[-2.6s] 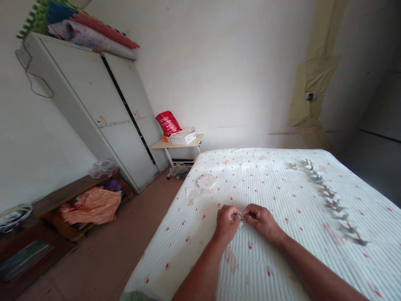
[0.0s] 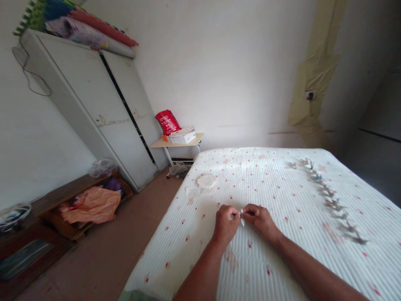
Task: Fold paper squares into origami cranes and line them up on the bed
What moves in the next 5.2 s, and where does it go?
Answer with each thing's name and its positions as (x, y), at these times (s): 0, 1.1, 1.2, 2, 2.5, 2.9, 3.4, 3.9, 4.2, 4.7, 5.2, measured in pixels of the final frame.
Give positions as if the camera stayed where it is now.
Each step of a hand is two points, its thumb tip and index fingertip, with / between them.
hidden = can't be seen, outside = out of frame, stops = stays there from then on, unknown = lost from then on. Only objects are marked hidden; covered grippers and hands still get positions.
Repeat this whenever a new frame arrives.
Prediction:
left hand: (235, 215)/(239, 216) (236, 213)/(236, 215) (236, 213)/(237, 215) (234, 211)/(238, 212) (235, 213)/(237, 211) (233, 212)/(233, 204) (233, 216)/(236, 206) (235, 216)/(238, 205) (236, 217)/(240, 206) (241, 215)/(244, 214) (241, 214)/(243, 215)

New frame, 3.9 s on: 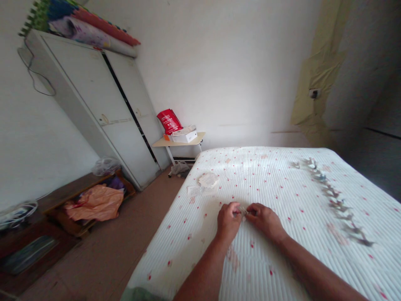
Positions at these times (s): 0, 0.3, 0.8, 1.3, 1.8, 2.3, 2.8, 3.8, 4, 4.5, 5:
left hand: (237, 215)/(240, 205) (238, 216)/(242, 205) (243, 214)/(246, 213) (243, 214)/(245, 214) (245, 212)/(245, 213) (244, 212)/(245, 213) (244, 213)/(245, 213) (244, 213)/(245, 213) (244, 213)/(245, 213) (244, 212)/(245, 212) (243, 213)/(244, 208)

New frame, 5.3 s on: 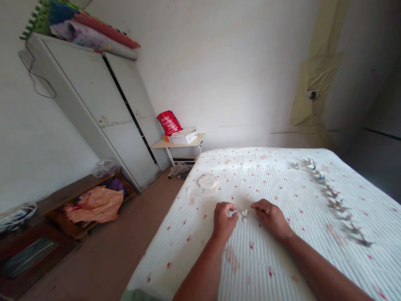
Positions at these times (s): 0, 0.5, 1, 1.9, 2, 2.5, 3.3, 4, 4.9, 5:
left hand: (235, 214)/(236, 211) (247, 224)/(241, 219) (242, 221)/(241, 217) (244, 215)/(246, 213) (244, 216)/(246, 213) (240, 215)/(244, 211) (245, 216)/(248, 215) stops
right hand: (259, 210)/(250, 209) (255, 209)/(241, 207) (260, 213)/(245, 210) (269, 219)/(260, 211) (269, 218)/(259, 211) (261, 216)/(252, 212) (259, 213)/(256, 216) (269, 219)/(257, 213) (260, 220)/(254, 212) (265, 220)/(260, 216)

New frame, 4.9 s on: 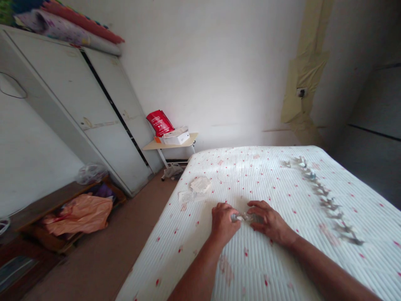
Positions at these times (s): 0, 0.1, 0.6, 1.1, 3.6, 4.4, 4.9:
small paper crane: (242, 217) (243, 217) (245, 218) (246, 218) (286, 167) stops
left hand: (238, 221)/(240, 216) (240, 221)/(241, 217) (242, 220)/(244, 219) (242, 220)/(244, 218) (287, 172)/(287, 171) (281, 173)/(283, 169) (264, 193)/(272, 192)
right hand: (254, 222)/(248, 214) (260, 223)/(254, 218) (275, 237)/(277, 243) (275, 237)/(276, 243) unknown

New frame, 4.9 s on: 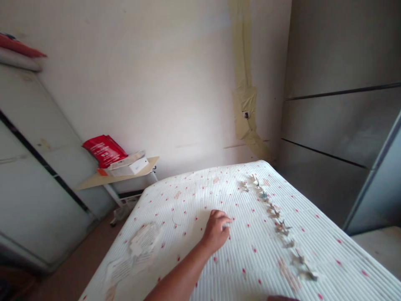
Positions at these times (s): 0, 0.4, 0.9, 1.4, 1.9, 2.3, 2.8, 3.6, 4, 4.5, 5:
white paper square: (144, 239) (144, 239) (144, 239) (143, 241) (144, 241) (145, 242) (136, 249) (188, 280) (186, 285) stops
left hand: (226, 228)/(234, 224) (161, 280)/(173, 272) (148, 251)/(149, 240) (143, 252)/(151, 242) (143, 253)/(148, 253) (143, 253)/(147, 255) (124, 259)/(132, 250) (181, 299)/(196, 288) outside outside outside

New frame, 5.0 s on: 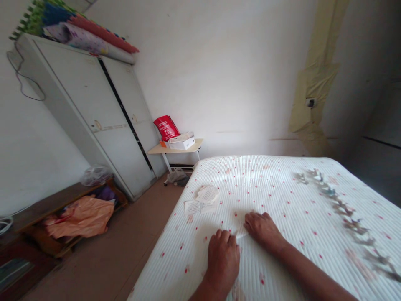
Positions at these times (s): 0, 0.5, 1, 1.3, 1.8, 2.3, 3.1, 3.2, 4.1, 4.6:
white paper square: (241, 232) (241, 232) (241, 232) (241, 232) (241, 231) (241, 228) (243, 229) (242, 228) (244, 227) (244, 223)
left hand: (235, 247)/(237, 244) (234, 246)/(239, 227) (236, 246)/(240, 233) (236, 245)/(240, 234) (236, 246)/(240, 236) (235, 235)/(237, 241) stops
right hand: (247, 222)/(248, 226) (247, 222)/(248, 225) (247, 220)/(248, 224) (247, 221)/(248, 224) (248, 222)/(250, 223) (248, 221)/(249, 223) (249, 229)/(248, 227) (248, 228)/(248, 227) (255, 228)/(252, 225) (260, 226)/(253, 225)

